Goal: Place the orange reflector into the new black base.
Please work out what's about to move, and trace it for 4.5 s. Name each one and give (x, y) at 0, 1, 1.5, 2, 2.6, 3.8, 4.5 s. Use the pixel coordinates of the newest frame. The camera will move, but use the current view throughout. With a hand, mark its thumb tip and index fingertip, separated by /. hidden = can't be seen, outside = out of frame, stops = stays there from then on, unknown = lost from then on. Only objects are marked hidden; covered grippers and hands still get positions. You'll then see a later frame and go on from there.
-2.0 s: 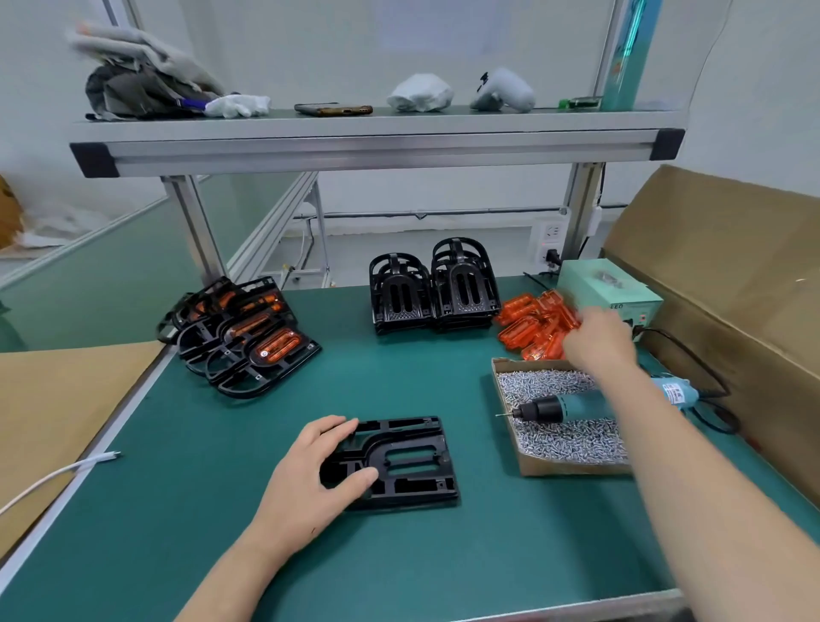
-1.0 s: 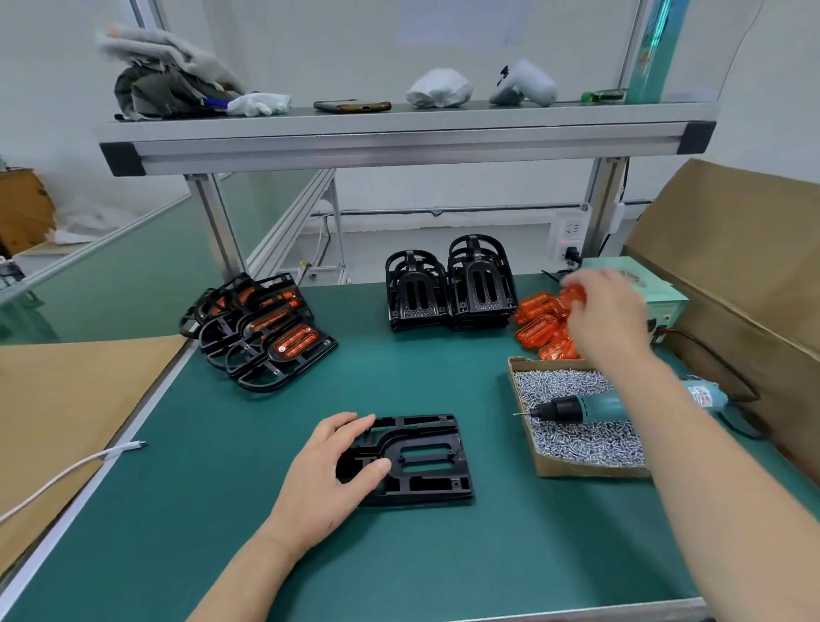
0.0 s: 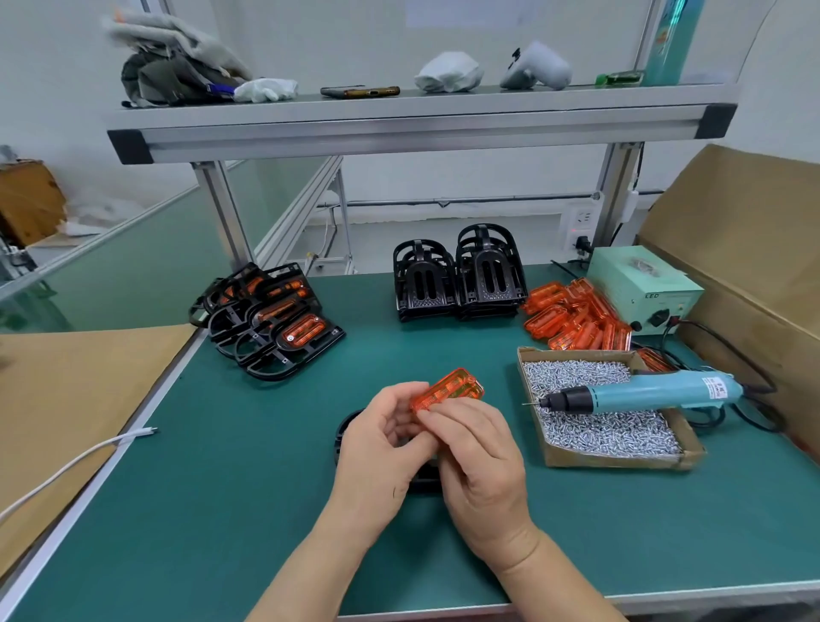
orange reflector: (447, 391) (433, 400) (441, 412) (433, 428) (439, 421) (440, 442) (440, 439)
left hand: (439, 435)/(431, 391) (445, 430)/(426, 399) (409, 414)/(417, 357) (416, 443)/(430, 401) (424, 435)/(424, 400) (427, 435)/(430, 410) (384, 420)/(414, 409)
right hand: (452, 427)/(432, 406) (463, 413)/(470, 380) (463, 416)/(443, 387) (465, 412)/(451, 407) (448, 435)/(448, 404) (469, 433)/(463, 432) (467, 434)/(464, 438)

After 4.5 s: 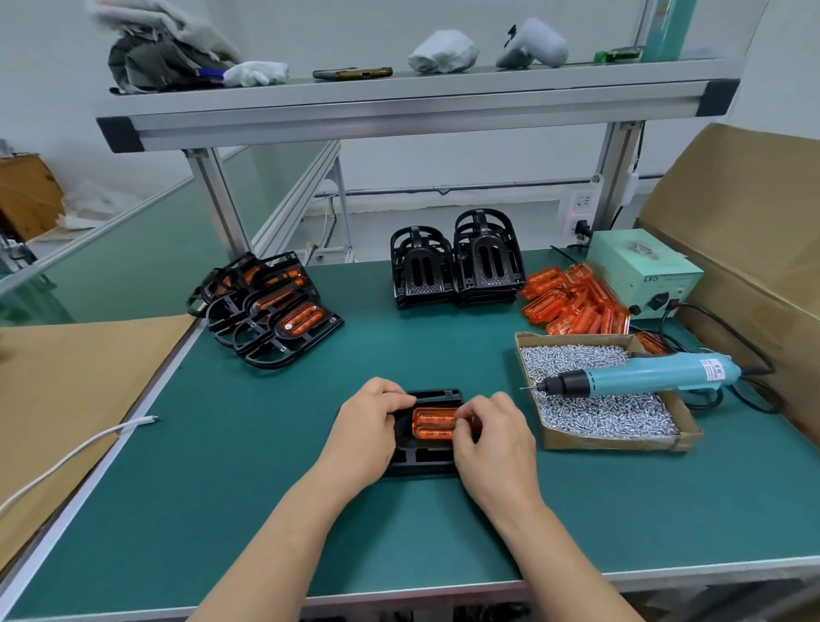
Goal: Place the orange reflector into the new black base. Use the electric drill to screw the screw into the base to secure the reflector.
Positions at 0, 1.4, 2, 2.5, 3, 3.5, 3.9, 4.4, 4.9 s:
teal electric drill: (639, 376) (639, 376) (639, 376) (639, 376) (639, 376) (641, 372) (657, 338) (658, 341) (662, 344)
left hand: (382, 406)/(411, 394) (389, 417)/(416, 400) (415, 410)/(425, 410) (428, 385)/(436, 374) (439, 381)/(448, 373) (557, 366)/(550, 354) (588, 372)/(571, 369) (565, 383)/(558, 368) (553, 369)/(561, 373)
right hand: (464, 418)/(461, 422) (451, 418)/(447, 423) (561, 372)/(564, 352) (440, 459)/(405, 475) (563, 366)/(586, 365) (618, 381)/(620, 373) (633, 320)/(629, 320) stops

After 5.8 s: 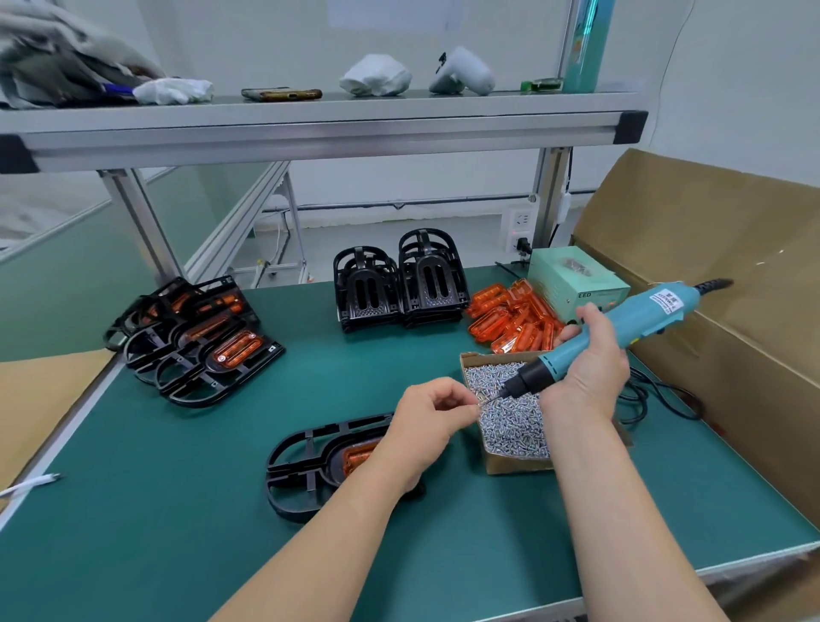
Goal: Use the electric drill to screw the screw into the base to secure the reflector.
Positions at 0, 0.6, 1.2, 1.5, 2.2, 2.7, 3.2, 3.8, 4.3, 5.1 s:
teal electric drill: (602, 337) (555, 338) (543, 338) (544, 336) (537, 342) (517, 343) (478, 331) (420, 330) (383, 334) (404, 346)
small silver screw: (480, 405) (445, 414) (435, 415) (429, 414) (425, 420) (412, 424) (398, 441) hidden hidden hidden
left hand: (480, 409)/(480, 409) (445, 421)/(442, 419) (435, 423)/(431, 423) (427, 423)/(423, 424) (423, 427)/(420, 428) (392, 436)/(396, 438) (375, 468)/(383, 470) (383, 462)/(386, 463) (383, 461)/(388, 458) (384, 460)/(390, 457)
right hand: (574, 303)/(584, 313) (527, 306)/(540, 313) (516, 307)/(528, 313) (517, 304)/(527, 311) (511, 311)/(521, 319) (493, 316)/(500, 327) (447, 312)/(456, 328) (392, 320)/(406, 339) (355, 333)/(370, 344) (362, 352)/(373, 360)

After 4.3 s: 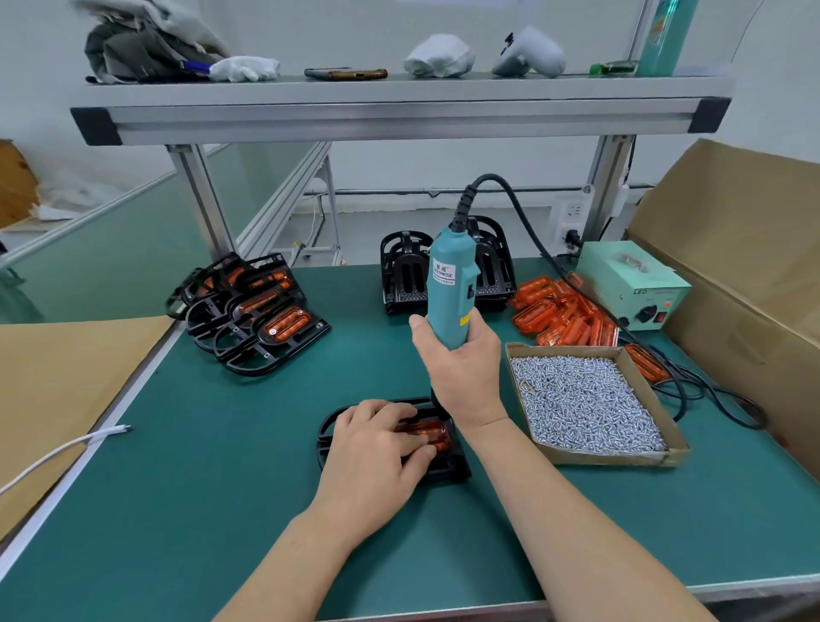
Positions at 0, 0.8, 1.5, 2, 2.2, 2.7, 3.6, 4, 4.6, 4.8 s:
teal electric drill: (448, 314) (466, 327) (603, 315) (635, 384) (635, 382) (635, 383) (593, 344) (567, 345) (527, 343) (511, 343)
small silver screw: hidden hidden hidden hidden hidden hidden (469, 416) (448, 421) (418, 433) (405, 432)
left hand: (430, 441)/(433, 439) (430, 440)/(435, 438) (431, 441)/(436, 442) (521, 385)/(530, 383) (547, 397)/(545, 390) (549, 383)/(551, 389) (467, 424)/(467, 427) (447, 429)/(444, 433) (419, 440)/(407, 447) (398, 445)/(389, 453)
right hand: (413, 313)/(429, 324) (422, 332)/(430, 341) (566, 287)/(577, 296) (633, 341)/(624, 355) (632, 341)/(620, 353) (628, 341)/(619, 350) (566, 304)/(570, 314) (540, 304)/(544, 315) (498, 310)/(507, 323) (483, 312)/(492, 326)

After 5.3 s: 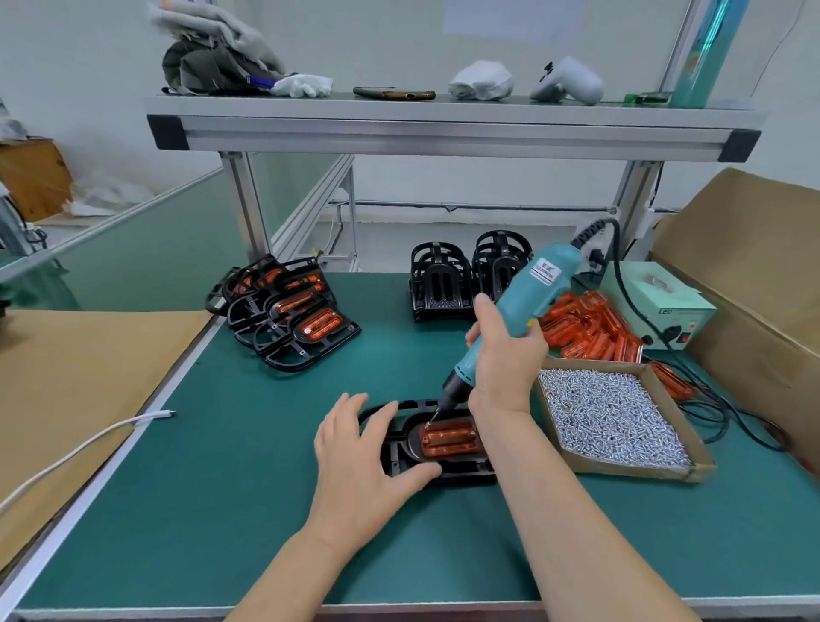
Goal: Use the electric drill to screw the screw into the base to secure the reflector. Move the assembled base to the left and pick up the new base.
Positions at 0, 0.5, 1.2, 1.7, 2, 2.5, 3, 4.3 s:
black plastic pedal base: (427, 444) (427, 444) (427, 444) (427, 444) (427, 444) (425, 440) (407, 411) (315, 346)
orange reflector: (450, 437) (450, 437) (450, 437) (450, 437) (450, 437) (449, 433) (425, 399) (332, 336)
teal electric drill: (511, 321) (443, 313) (398, 318) (404, 320) (458, 294) (634, 374) (622, 385) (628, 389)
left hand: (437, 463)/(396, 402) (444, 475)/(392, 395) (443, 474)/(392, 397) (444, 476)/(395, 399) (442, 475)/(393, 399) (436, 477)/(396, 392) (424, 443)/(373, 374) (331, 369)/(288, 328)
right hand: (480, 298)/(491, 312) (408, 305)/(423, 323) (362, 325)/(377, 328) (368, 329)/(388, 338) (411, 289)/(424, 303) (641, 339)/(623, 358) (599, 371)/(627, 387) (536, 394)/(528, 387)

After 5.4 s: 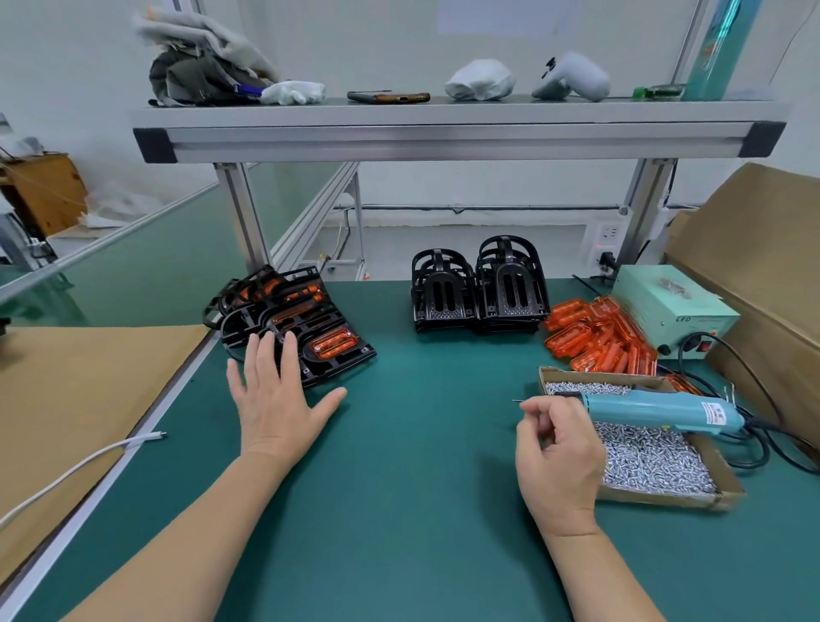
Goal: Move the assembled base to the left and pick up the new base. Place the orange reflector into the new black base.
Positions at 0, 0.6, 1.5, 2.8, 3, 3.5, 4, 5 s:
black plastic pedal base: (511, 277) (509, 275) (518, 285) (435, 378) (422, 423) (421, 450) stops
left hand: (342, 385)/(287, 338) (361, 410)/(345, 411) (361, 409)/(345, 411) (362, 410)/(335, 362) (341, 397)/(339, 375) (366, 401)/(354, 397) (358, 397)/(354, 412) (357, 399)/(355, 411)
right hand: (534, 417)/(523, 409) (513, 330)/(509, 289) (517, 315)/(525, 299) (473, 374)/(471, 368) (463, 404)/(475, 373) (466, 435)/(481, 429) (575, 334)/(564, 331) (661, 368)/(659, 371)

